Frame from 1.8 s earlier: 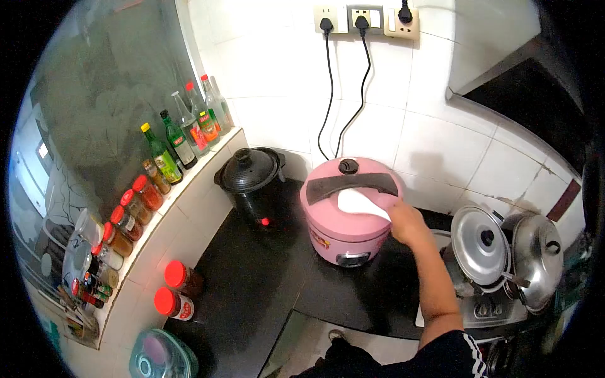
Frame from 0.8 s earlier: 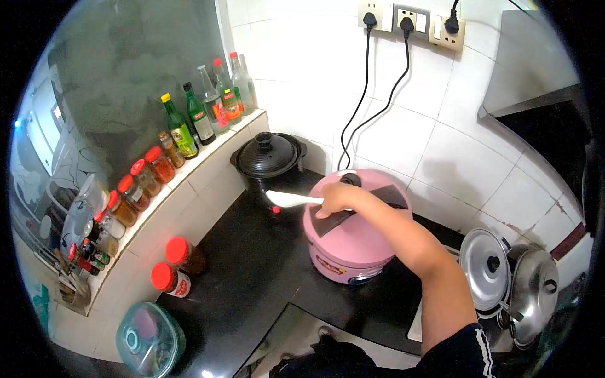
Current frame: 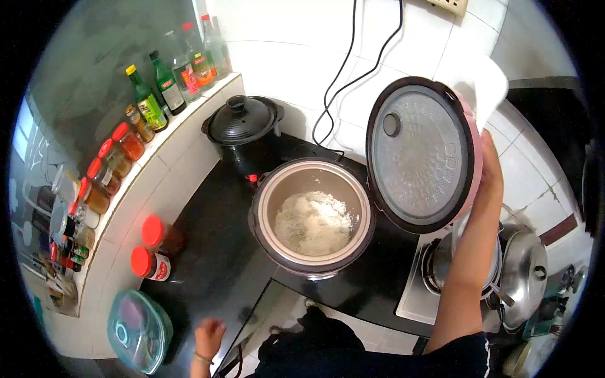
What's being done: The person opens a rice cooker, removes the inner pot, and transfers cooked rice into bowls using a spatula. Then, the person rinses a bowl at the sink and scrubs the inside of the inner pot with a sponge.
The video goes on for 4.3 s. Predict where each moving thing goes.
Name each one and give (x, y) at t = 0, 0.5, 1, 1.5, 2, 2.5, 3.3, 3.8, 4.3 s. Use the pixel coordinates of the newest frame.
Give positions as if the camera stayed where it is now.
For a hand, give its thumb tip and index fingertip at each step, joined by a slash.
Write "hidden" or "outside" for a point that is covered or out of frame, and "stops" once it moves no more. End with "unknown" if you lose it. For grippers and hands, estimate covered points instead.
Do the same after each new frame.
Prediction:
white rice paddle: (488, 94) (370, 207) (377, 196) (446, 226) (195, 271) (204, 281) (211, 280) (205, 275) (203, 288)
pink rice cooker lid: (422, 155) (406, 155) stops
rice cooker inner pot: (314, 214) (314, 212) (309, 211) (241, 283) (192, 319) (203, 304) (201, 299) stops
cooked white rice: (313, 224) (313, 224) (307, 224) (244, 272) (201, 319) (209, 305) (225, 299) stops
left hand: (223, 328)/(219, 323) (263, 199)/(257, 196) (274, 191)/(263, 185) (172, 304)/(163, 291) (188, 337)/(184, 332) (199, 330)/(202, 329) (186, 313)/(175, 297) (185, 310)/(175, 299) (182, 309)/(173, 299)
right hand: (465, 125)/(456, 118) (368, 242)/(369, 238) (360, 233)/(367, 229) (351, 280)/(358, 249) (213, 290)/(214, 290) (220, 301)/(215, 283) (220, 290)/(225, 287) (214, 286)/(218, 282) (210, 288)/(214, 285)

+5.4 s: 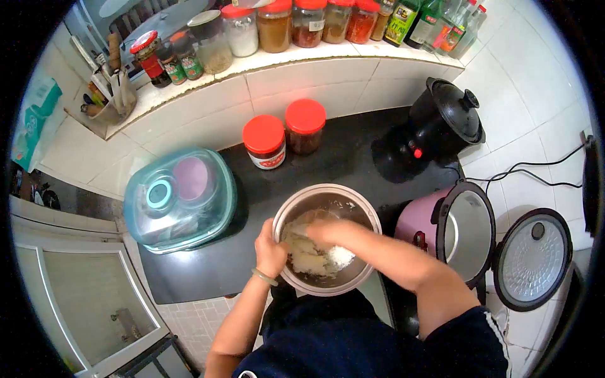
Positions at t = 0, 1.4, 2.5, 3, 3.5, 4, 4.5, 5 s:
white rice paddle: (304, 231) (362, 220) (351, 228) (349, 232) (347, 236) (346, 237) (344, 238) (334, 276)
rice cooker inner pot: (326, 239) (334, 239) (343, 245) (345, 251) (350, 253) (348, 256) (344, 256) (340, 253)
cooked white rice: (317, 253) (331, 249) (337, 260) (331, 266) (337, 264) (332, 274) (331, 262) (318, 263)
left hand: (282, 241)/(280, 220) (298, 250)/(281, 235) (308, 230)/(306, 219) (303, 240)/(307, 224) (312, 247)/(309, 228) (307, 249)/(307, 229) (301, 251)/(290, 230) (299, 246)/(300, 229)
right hand: (320, 237)/(311, 231) (365, 243)/(366, 225) (364, 235)/(364, 232) (356, 270)/(356, 267) (361, 243)/(359, 238) (330, 266)/(332, 261) (359, 248)/(357, 242) (337, 270)/(343, 274)

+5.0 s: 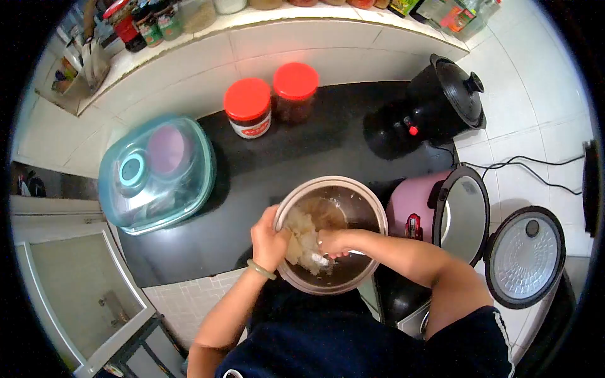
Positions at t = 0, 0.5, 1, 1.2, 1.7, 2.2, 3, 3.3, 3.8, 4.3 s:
white rice paddle: (321, 257) (335, 212) (326, 209) (313, 208) (323, 206) (313, 256) (291, 218) (293, 216) (301, 213) (301, 210)
rice cooker inner pot: (330, 234) (332, 231) (330, 230) (325, 233) (326, 236) (326, 233) (319, 232) (318, 234) (312, 233) (311, 227)
cooked white rice: (304, 243) (319, 237) (307, 239) (301, 246) (310, 241) (312, 237) (305, 245) (307, 249) (302, 244) (292, 243)
left hand: (284, 226)/(285, 206) (289, 226)/(276, 203) (284, 225)/(283, 197) (278, 217)/(282, 189) (284, 213)/(268, 188) (279, 223)/(276, 202) (271, 229)/(265, 203) (268, 219)/(266, 206) (269, 219)/(258, 195) (259, 234)/(251, 210)
right hand: (324, 250)/(330, 255) (355, 224)/(344, 202) (314, 212)/(312, 209) (290, 218)/(287, 215) (335, 216)/(333, 214) (330, 257)/(325, 251) (305, 221)/(302, 215) (309, 222)/(306, 217) (318, 218)/(316, 214) (284, 226)/(285, 218)

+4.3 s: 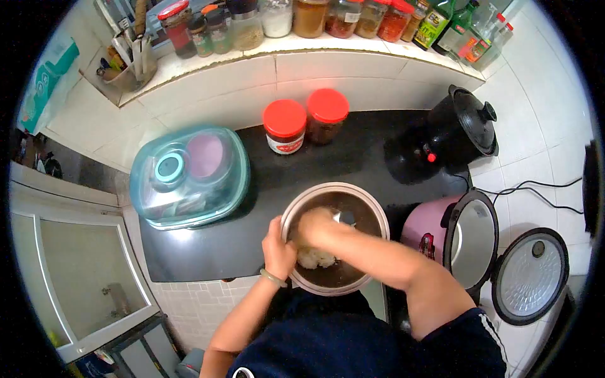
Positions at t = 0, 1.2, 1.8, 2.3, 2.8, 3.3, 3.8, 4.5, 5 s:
white rice paddle: (326, 223) hidden (307, 254) (344, 259) (338, 229) (362, 268) hidden hidden hidden
rice cooker inner pot: (335, 238) (330, 245) (331, 240) (333, 234) (340, 224) stops
cooked white rice: (314, 253) (315, 250) (322, 254) (318, 255) (324, 247) (342, 285) hidden hidden hidden
left hand: (287, 240)/(283, 217) (285, 234)/(287, 211) (284, 241)/(279, 214) (286, 239)/(279, 214) (293, 231)/(282, 210) (249, 294)/(248, 288) (282, 351)/(283, 348) outside outside
right hand: (309, 237)/(309, 231) (314, 261)/(315, 261) (325, 258)/(323, 255) (348, 257)/(347, 255) (346, 237)/(348, 230) (361, 334)/(363, 333) outside outside outside

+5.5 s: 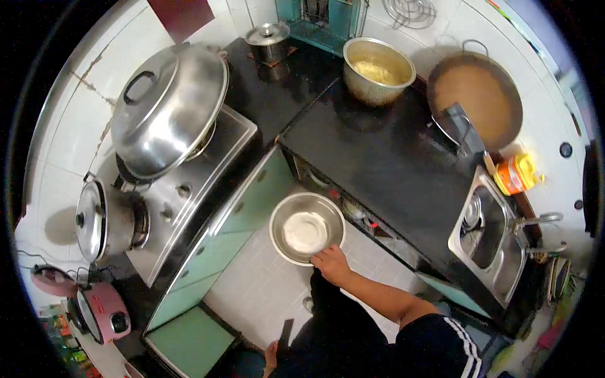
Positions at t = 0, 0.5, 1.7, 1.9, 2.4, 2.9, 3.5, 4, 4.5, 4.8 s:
stainless steel bowl: (307, 229) (344, 356) (523, 226) (521, 212) (518, 220) (513, 221) (509, 204) (518, 219) (517, 223) (453, 254)
chrome faucet handle: hidden (533, 270) (540, 232) (540, 229) (538, 228) (539, 228) (540, 230) (537, 228) hidden hidden
left hand: (275, 341)/(275, 342) (287, 355)/(299, 342) (507, 239)/(500, 230) (506, 227)/(500, 221) (502, 234)/(496, 229) (498, 234)/(492, 230) (495, 224)/(503, 201) (505, 236)/(499, 228) (493, 239)/(508, 218) (432, 289)/(420, 273)
right hand: (320, 263)/(316, 259) (346, 355)/(346, 356) (517, 236)/(518, 232) (517, 236)/(519, 231) (515, 236)/(518, 229) (516, 237)/(518, 230) (515, 237)/(518, 230) (516, 232)/(517, 229) (527, 235)/(528, 229) (506, 246)/(505, 242)

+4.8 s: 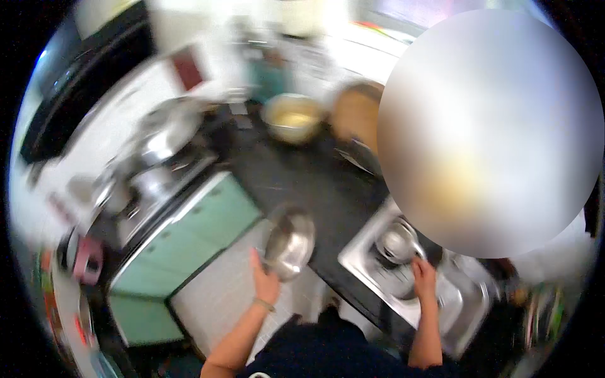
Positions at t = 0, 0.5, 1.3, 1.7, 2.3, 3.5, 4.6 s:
white rice paddle: hidden hidden (92, 319) (92, 319) (92, 319) (66, 298) (73, 329)
rice cooker inner pot: (87, 319) (87, 319) (87, 319) (87, 319) (75, 305) (75, 302) (74, 328)
cooked white rice: hidden hidden (94, 322) (94, 322) (94, 322) (79, 304) (76, 334)
stainless steel bowl: (288, 242) (181, 377) (133, 347) (124, 355) (106, 341) (92, 334) (92, 334)
left hand: (271, 273)/(253, 250) outside (137, 358)/(138, 356) (126, 362)/(128, 363) (107, 349)/(109, 350) (82, 311)/(85, 311) (75, 341)/(69, 340)
right hand: (411, 263)/(411, 259) (212, 309)/(208, 306) (135, 279)/(134, 276) (86, 313)/(94, 306) (75, 295)/(74, 289) (70, 292)/(70, 292) (70, 322)/(73, 324)

